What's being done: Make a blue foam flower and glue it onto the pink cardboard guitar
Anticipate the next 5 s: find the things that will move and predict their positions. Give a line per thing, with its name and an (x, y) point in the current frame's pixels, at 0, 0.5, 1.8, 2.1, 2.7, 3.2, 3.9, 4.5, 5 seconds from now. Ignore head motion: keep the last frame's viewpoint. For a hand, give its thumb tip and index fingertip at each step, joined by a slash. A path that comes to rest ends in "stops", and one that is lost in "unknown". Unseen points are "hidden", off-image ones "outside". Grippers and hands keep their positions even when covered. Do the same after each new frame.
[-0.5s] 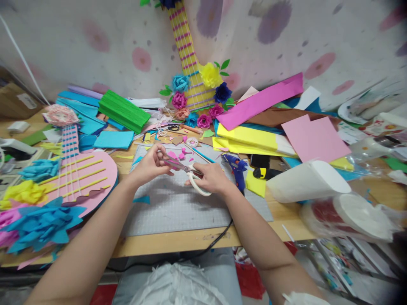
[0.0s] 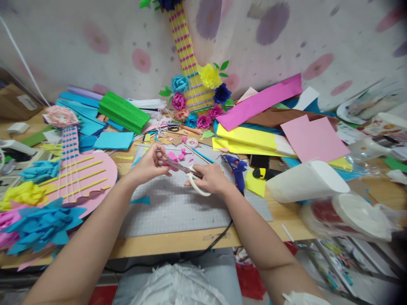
white-handled scissors: (190, 172) (193, 172) (202, 158) (198, 159) (208, 154) (210, 154) (207, 153) (206, 155) (204, 155)
pink foam petal: (167, 158) (169, 159) (178, 166) (183, 173) (193, 163) stops
small pink foam scrap: hidden hidden (172, 157) (172, 157) (172, 157) (172, 157) (173, 157) (165, 146) (158, 137)
left hand: (173, 170)/(163, 155) (178, 167)/(167, 152) (181, 166)/(171, 160) (188, 174)/(177, 168) (178, 175)/(175, 170) (158, 137)/(155, 139) (173, 158)/(169, 152) unknown
right hand: (184, 184)/(195, 179) (187, 181)/(195, 176) (193, 161)/(192, 165) (185, 172)/(191, 169) (195, 162)/(202, 160) (197, 161)/(203, 159) (195, 162)/(201, 160) stops

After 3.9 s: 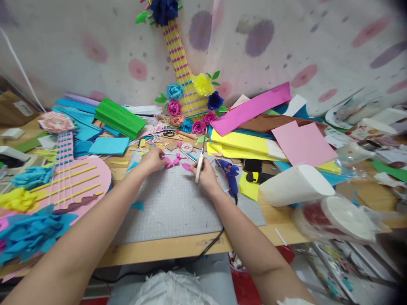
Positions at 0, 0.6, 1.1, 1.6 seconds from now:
small pink foam scrap: (168, 162) (160, 151) (154, 142) (153, 144)

